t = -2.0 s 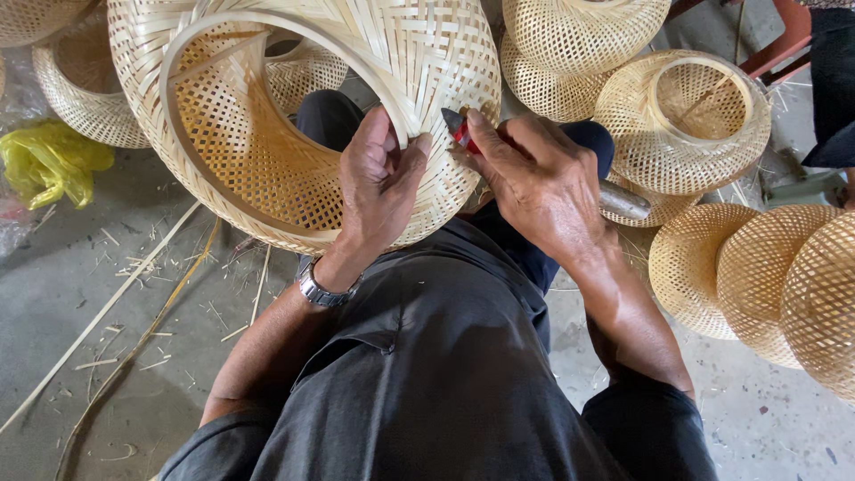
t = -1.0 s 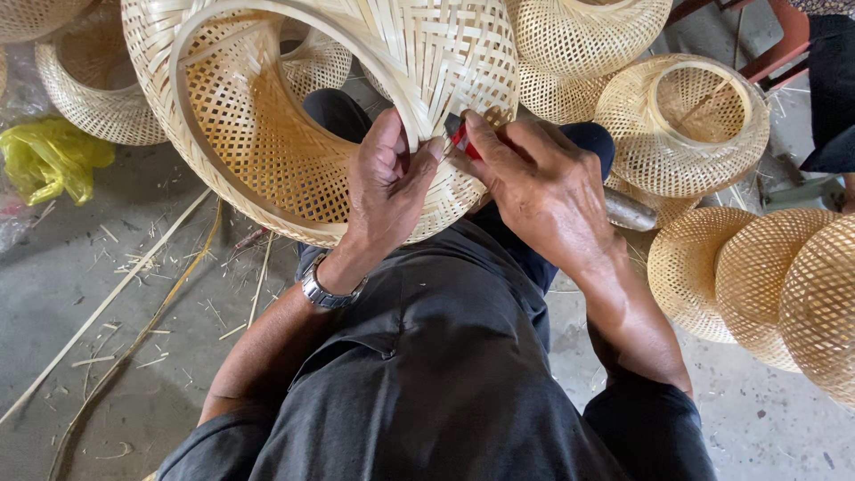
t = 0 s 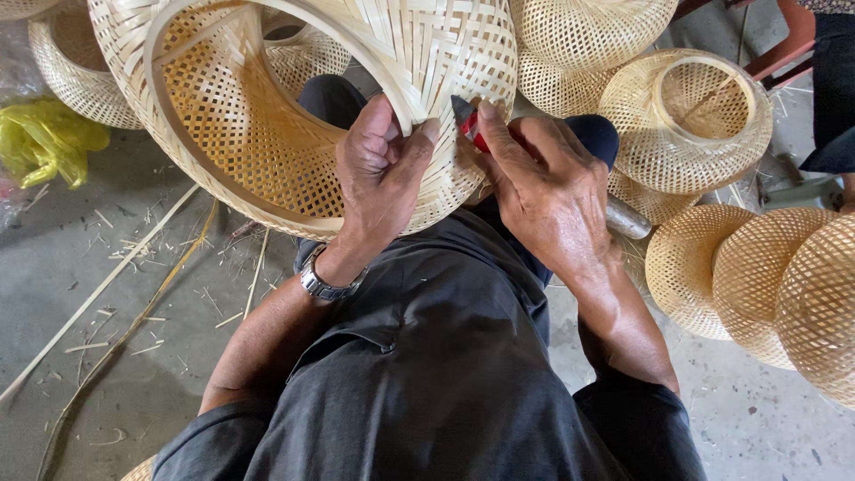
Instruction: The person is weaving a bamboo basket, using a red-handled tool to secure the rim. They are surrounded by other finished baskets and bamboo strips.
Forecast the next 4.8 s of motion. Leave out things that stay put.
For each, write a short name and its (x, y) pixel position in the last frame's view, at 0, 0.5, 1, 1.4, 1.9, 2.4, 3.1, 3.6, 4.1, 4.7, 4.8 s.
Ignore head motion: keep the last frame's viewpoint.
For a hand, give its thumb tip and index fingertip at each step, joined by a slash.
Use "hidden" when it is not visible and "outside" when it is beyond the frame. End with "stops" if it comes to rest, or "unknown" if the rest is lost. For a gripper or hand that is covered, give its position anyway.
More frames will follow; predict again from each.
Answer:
woven bamboo basket with ring rim: (302, 75) (298, 83) (302, 85) (293, 86) (303, 81) (337, 76) (314, 48) (305, 55) (305, 51) stops
knife with red-wrapped blade and long handle: (541, 160) (546, 161) (552, 160) (568, 159) (532, 153) (549, 158) (533, 149) (511, 154) (506, 151) stops
left hand: (433, 124)/(431, 99) (436, 128)/(437, 108) (443, 127)/(439, 97) (441, 124)/(442, 102) (424, 122)/(425, 93) (420, 113)/(421, 105) (425, 150)/(417, 131) (427, 163)/(419, 146) (427, 160)/(413, 142) (414, 148)/(395, 128) (411, 150)/(389, 121)
right hand: (485, 153)/(484, 108) (498, 150)/(481, 110) (483, 149)/(473, 115) (489, 151)/(476, 121) (482, 143)/(450, 101) (501, 137)/(530, 94) (490, 113)/(503, 64) (468, 128)/(500, 63) (457, 132)/(495, 66) (445, 133)/(488, 72) (443, 135)/(480, 74)

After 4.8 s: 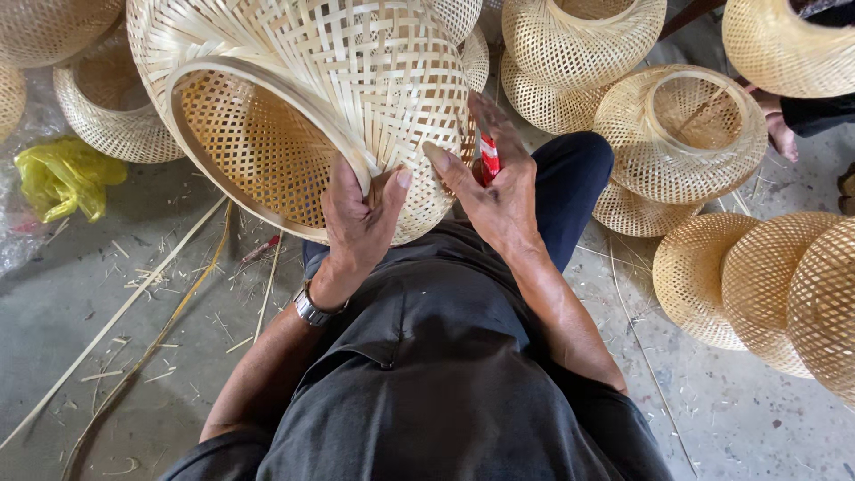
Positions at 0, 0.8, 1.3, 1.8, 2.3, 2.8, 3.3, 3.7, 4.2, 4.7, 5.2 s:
woven bamboo basket with ring rim: (299, 83) (305, 87) (318, 91) (318, 91) (316, 92) (314, 94) (314, 92) (307, 96) (301, 97) (330, 106) (362, 114)
knife with red-wrapped blade and long handle: (490, 166) (486, 172) (479, 179) (477, 183) (484, 174) (485, 171) (485, 171) (478, 170) (474, 173) (507, 182) (519, 144)
left hand: (403, 171)/(382, 145) (401, 181)/(372, 124) (394, 175)/(325, 127) (396, 175)/(332, 148) (393, 180)/(331, 145) (394, 178)/(336, 148) (390, 175)/(341, 140) (393, 167)/(367, 133) (397, 172)/(366, 128) (390, 149)/(368, 144) (411, 153)/(396, 142)
right hand: (434, 155)/(467, 97) (432, 163)/(477, 93) (430, 172)/(477, 104) (424, 181)/(476, 107) (432, 164)/(471, 108) (428, 159)/(473, 107) (426, 162)/(475, 110) (423, 163)/(471, 101) (412, 168)/(467, 101) (455, 164)/(453, 148) (480, 150)/(460, 147)

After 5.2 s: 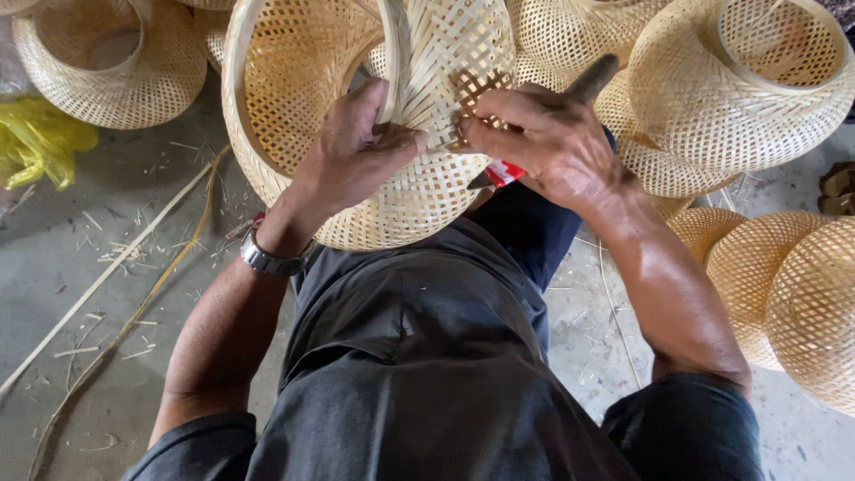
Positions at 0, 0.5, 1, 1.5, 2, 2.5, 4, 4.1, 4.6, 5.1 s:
woven bamboo basket with ring rim: (370, 88) (374, 89) (377, 89) (377, 89) (379, 87) (374, 87) (391, 59) (380, 49) (340, 41) (334, 46)
knife with red-wrapped blade and long handle: (541, 131) (552, 124) (546, 128) (546, 131) (548, 145) (534, 176) (555, 169) (547, 166) (517, 162) (523, 169)
left hand: (423, 135)/(406, 121) (425, 142)/(409, 132) (404, 162)/(425, 121) (408, 166)/(425, 114) (406, 157)/(417, 124) (412, 163)/(431, 125) (404, 163)/(397, 120) (407, 170)/(397, 133) (403, 145)/(400, 136) (350, 25)/outside
right hand: (496, 136)/(477, 131) (485, 152)/(481, 136) (481, 149)/(477, 136) (484, 152)/(479, 135) (483, 145)/(487, 127) (468, 205)/(464, 152) (507, 157)/(539, 106) (507, 148)/(531, 92) (460, 160)/(502, 76) (474, 174)/(502, 104)

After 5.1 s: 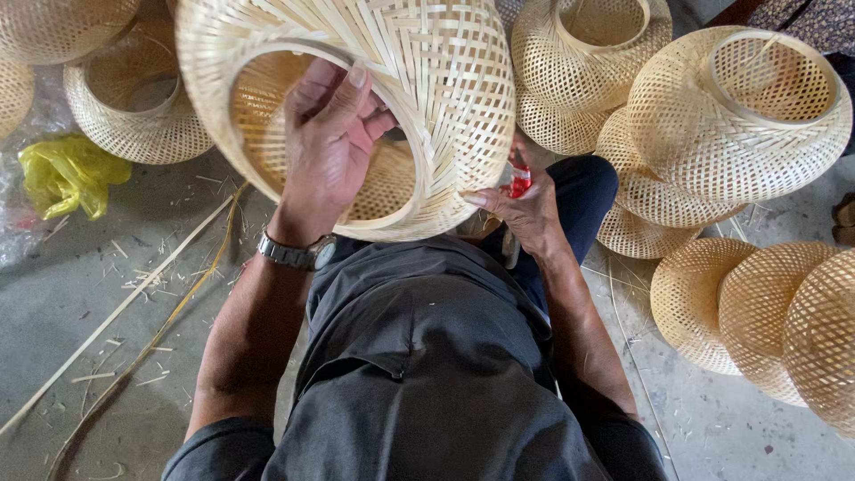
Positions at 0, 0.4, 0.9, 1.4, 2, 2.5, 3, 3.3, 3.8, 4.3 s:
woven bamboo basket with ring rim: (345, 91) (294, 91) (280, 103) (272, 117) (259, 125) (258, 124) (288, 120) (327, 122) (308, 110) (281, 110)
knife with red-wrapped blade and long handle: (517, 194) (516, 200) (500, 200) (499, 188) (451, 184) (460, 201) (494, 198) (537, 186) (551, 198) (474, 217)
left hand: (359, 75)/(370, 46) (347, 76)/(360, 62) (349, 82)/(359, 72) (349, 94)/(357, 78) (362, 120)/(361, 95) (361, 124)/(360, 99) (361, 96)/(371, 94) (378, 90)/(388, 76) (377, 85)/(385, 61) (358, 100)/(366, 86)
right hand: (471, 199)/(496, 136) (497, 171)/(487, 157) (487, 175)/(476, 189) (490, 174)/(497, 134) (428, 186)/(449, 117) (434, 174)/(439, 127) (455, 186)/(438, 158) (446, 170)/(429, 142) (527, 148)/(533, 116) (431, 223)/(445, 150)

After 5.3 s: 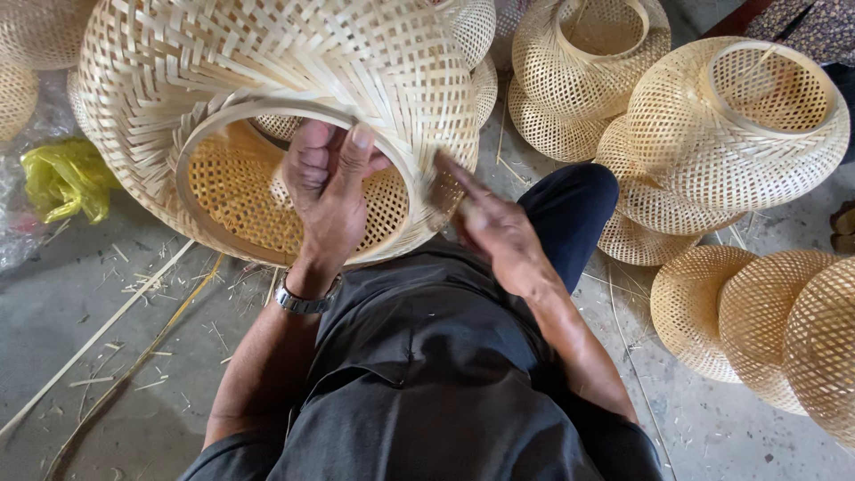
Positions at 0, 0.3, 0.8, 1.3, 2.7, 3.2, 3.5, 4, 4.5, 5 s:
woven bamboo basket with ring rim: (279, 107) (265, 109) (299, 133) (357, 133) (336, 133) (323, 135) (328, 137) (331, 137) (327, 139) (322, 136)
knife with red-wrapped blade and long handle: (478, 220) (474, 212) (496, 195) (572, 222) (569, 243) (558, 246) (555, 236) (559, 235) (583, 234) (595, 222)
left hand: (357, 130)/(362, 114) (368, 142)/(370, 121) (352, 120)/(362, 80) (436, 173)/(437, 135) (466, 204)/(470, 166) (468, 201)/(467, 158) (466, 201)/(468, 154) (467, 201)/(463, 148) (469, 196)/(464, 146) (467, 190)/(464, 141)
right hand: (450, 221)/(463, 152) (455, 202)/(472, 143) (474, 187)/(496, 124) (545, 218)/(555, 183) (510, 229)/(527, 189) (500, 229)/(521, 189) (496, 229)/(513, 188) (502, 229)/(507, 186) (506, 219)/(508, 186) (514, 203)/(507, 185)

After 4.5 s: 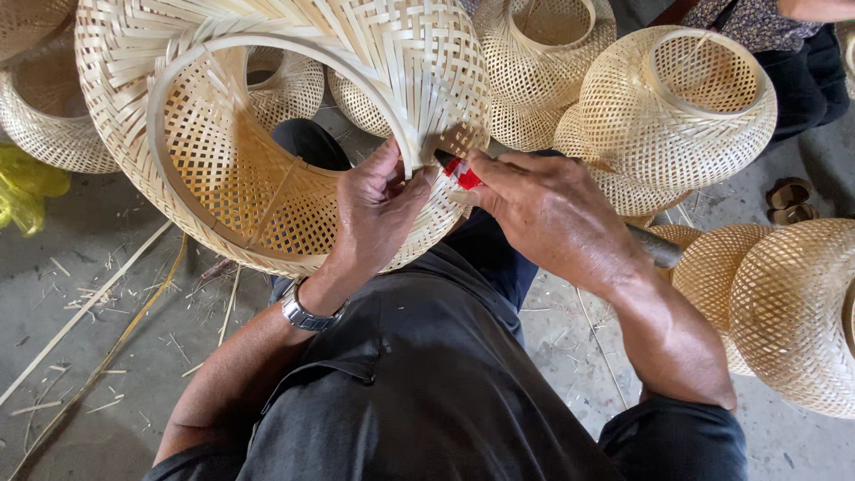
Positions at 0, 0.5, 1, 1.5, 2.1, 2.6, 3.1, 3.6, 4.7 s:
woven bamboo basket with ring rim: (283, 118) (277, 114) (269, 108) (318, 106) (265, 110) (246, 115) (254, 112) (273, 109) (306, 98)
knife with red-wrapped blade and long handle: (548, 204) (559, 192) (500, 223) (518, 224) (505, 233) (490, 220) (482, 212) (478, 210) (534, 222)
left hand: (435, 173)/(427, 122) (433, 168)/(426, 117) (416, 171)/(419, 123) (400, 164)/(409, 140) (420, 175)/(415, 125) (414, 170)/(409, 122) (408, 172)/(402, 119) (400, 168)/(395, 116) (404, 165)/(412, 145)
right hand: (472, 194)/(472, 160) (479, 177)/(472, 160) (464, 209)/(465, 155) (478, 207)/(488, 176) (464, 217)/(464, 168) (453, 213)/(454, 160) (439, 204)/(444, 150) (437, 203)/(435, 154) (491, 197)/(511, 154)

